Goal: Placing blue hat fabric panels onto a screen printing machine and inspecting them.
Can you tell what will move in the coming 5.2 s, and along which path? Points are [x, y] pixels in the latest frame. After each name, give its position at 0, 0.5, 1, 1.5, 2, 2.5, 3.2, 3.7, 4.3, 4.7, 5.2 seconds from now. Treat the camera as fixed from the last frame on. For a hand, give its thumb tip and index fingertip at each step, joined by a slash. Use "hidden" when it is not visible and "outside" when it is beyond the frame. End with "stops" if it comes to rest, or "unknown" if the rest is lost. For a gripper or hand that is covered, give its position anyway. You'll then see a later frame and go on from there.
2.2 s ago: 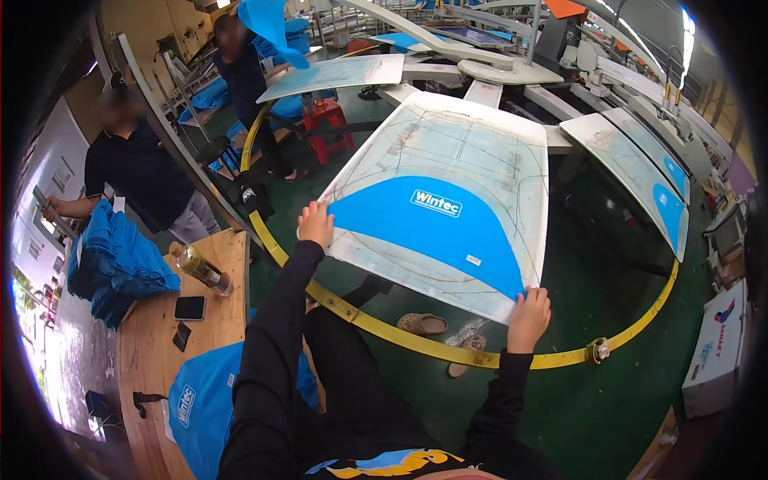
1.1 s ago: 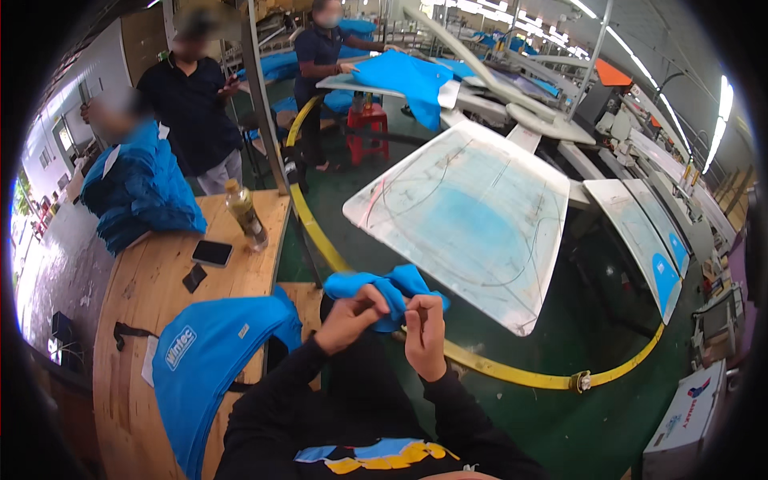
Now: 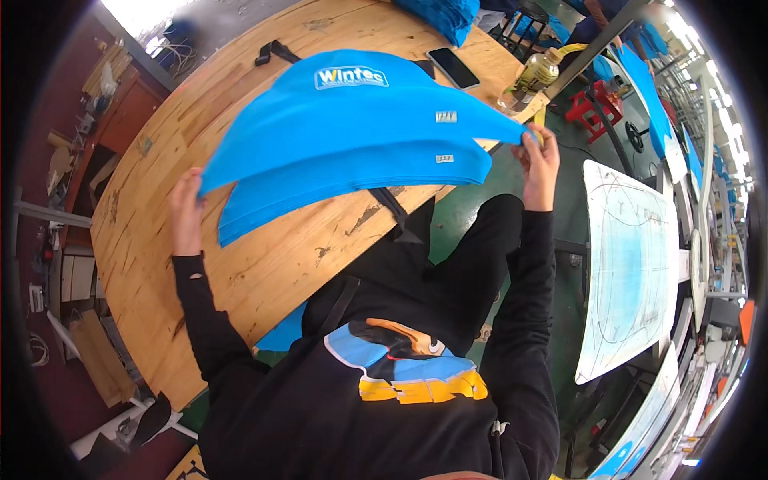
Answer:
blue Wintec fabric panel: [354, 106] [355, 134] [362, 182] [355, 84] [362, 140] stops
left hand: [194, 180]/[198, 174] [213, 202]/[215, 200] [152, 185]/[157, 167] [147, 172]/[152, 161] [214, 211]/[215, 207] [306, 147]/[305, 129] [319, 137]/[313, 111] [317, 136]/[310, 111] [428, 205]/[442, 185] [430, 207]/[451, 185] unknown
right hand: [527, 135]/[530, 128] [510, 159]/[514, 152] [577, 137]/[581, 127] [555, 108]/[559, 98] [508, 171]/[510, 167] [405, 137]/[410, 117] [410, 112]/[420, 89] [474, 163]/[486, 143] [470, 205]/[475, 198] stops

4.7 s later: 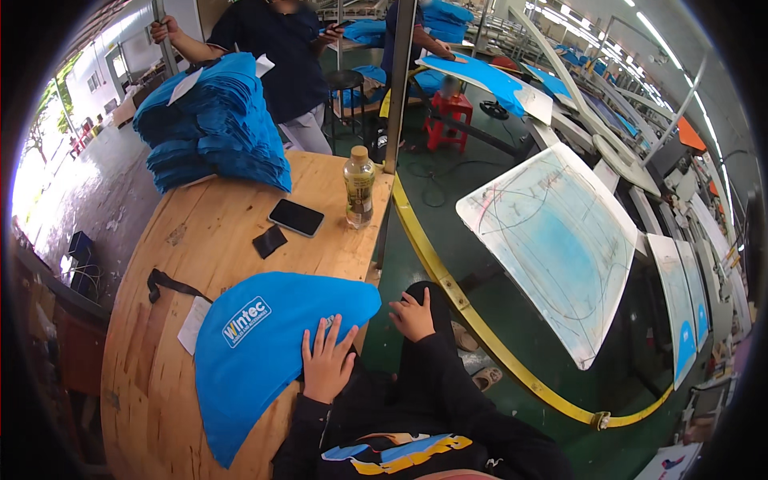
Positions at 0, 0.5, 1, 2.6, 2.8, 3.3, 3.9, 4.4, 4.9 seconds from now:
blue Wintec fabric panel: [684, 346] [684, 346] [684, 346] [684, 346] [684, 346] [684, 346] [684, 346] [539, 258] [540, 256]

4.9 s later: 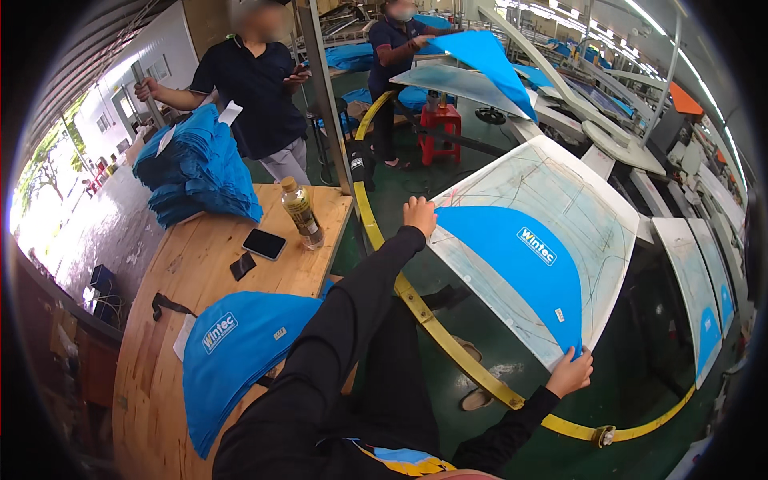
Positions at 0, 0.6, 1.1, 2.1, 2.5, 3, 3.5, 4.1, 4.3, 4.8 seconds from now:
blue Wintec fabric panel: [528, 259] [520, 264] [391, 305] [165, 348] [211, 355] [198, 361] [184, 342] [233, 351] stops
left hand: [433, 215]/[431, 206] [492, 273]/[498, 257] [422, 324]/[422, 319] [140, 424]/[136, 414] [190, 437]/[188, 430] [152, 431]/[151, 424] [116, 410]/[112, 403] [190, 437]/[189, 433] [193, 442]/[192, 438] [193, 410]/[183, 400]
right hand: [574, 352]/[586, 348] [532, 286]/[533, 286] [452, 320]/[454, 319] [306, 242]/[301, 247] [326, 282]/[324, 284] [309, 266]/[306, 267] [280, 216]/[278, 215] [342, 290]/[342, 291] [340, 290]/[343, 287] [311, 298]/[310, 284]

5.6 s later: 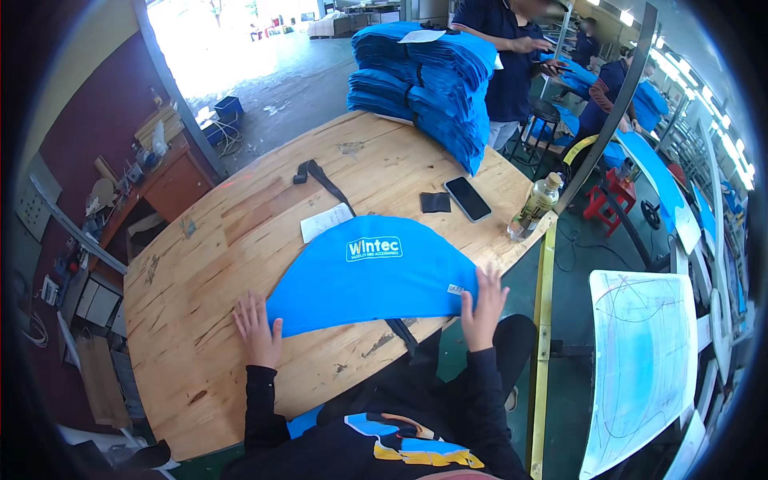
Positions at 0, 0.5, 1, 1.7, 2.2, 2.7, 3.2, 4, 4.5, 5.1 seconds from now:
blue Wintec fabric panel: outside outside outside outside outside [658, 393] [645, 370] [600, 375] [415, 390] [373, 272]
left hand: [282, 316]/[264, 294] [468, 365]/[479, 358] [481, 368]/[473, 366] [470, 364]/[468, 361] [539, 357]/[542, 356] [600, 293]/[607, 283] [612, 275]/[611, 271] [589, 389]/[596, 383] [296, 253]/[299, 240] [251, 292]/[253, 287]
right hand: [465, 293]/[480, 269] [463, 214]/[475, 191] [465, 206]/[479, 170] [458, 205]/[481, 170] [582, 386]/[593, 379] [592, 462]/[598, 465] [607, 463]/[607, 463] [608, 409]/[609, 404] [599, 276]/[592, 261] [524, 272]/[518, 272]

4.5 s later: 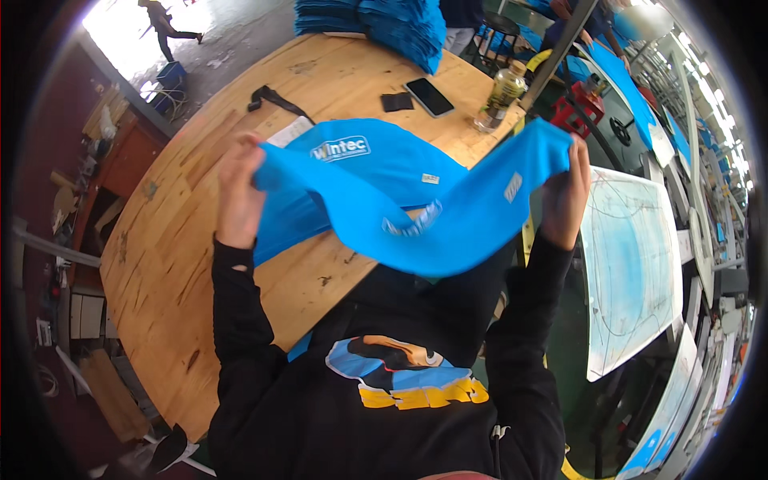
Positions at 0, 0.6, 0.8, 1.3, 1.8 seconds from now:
blue Wintec fabric panel: [414, 234] [342, 167] [345, 173] stops
left hand: [259, 154]/[260, 141] [221, 226]/[221, 221] [230, 239]/[229, 236] [230, 233]/[219, 228] [331, 184]/[328, 158]
right hand: [580, 150]/[570, 136] [499, 161]/[492, 162] [495, 174]/[490, 174] [502, 185]/[500, 182] [357, 171]/[357, 142]

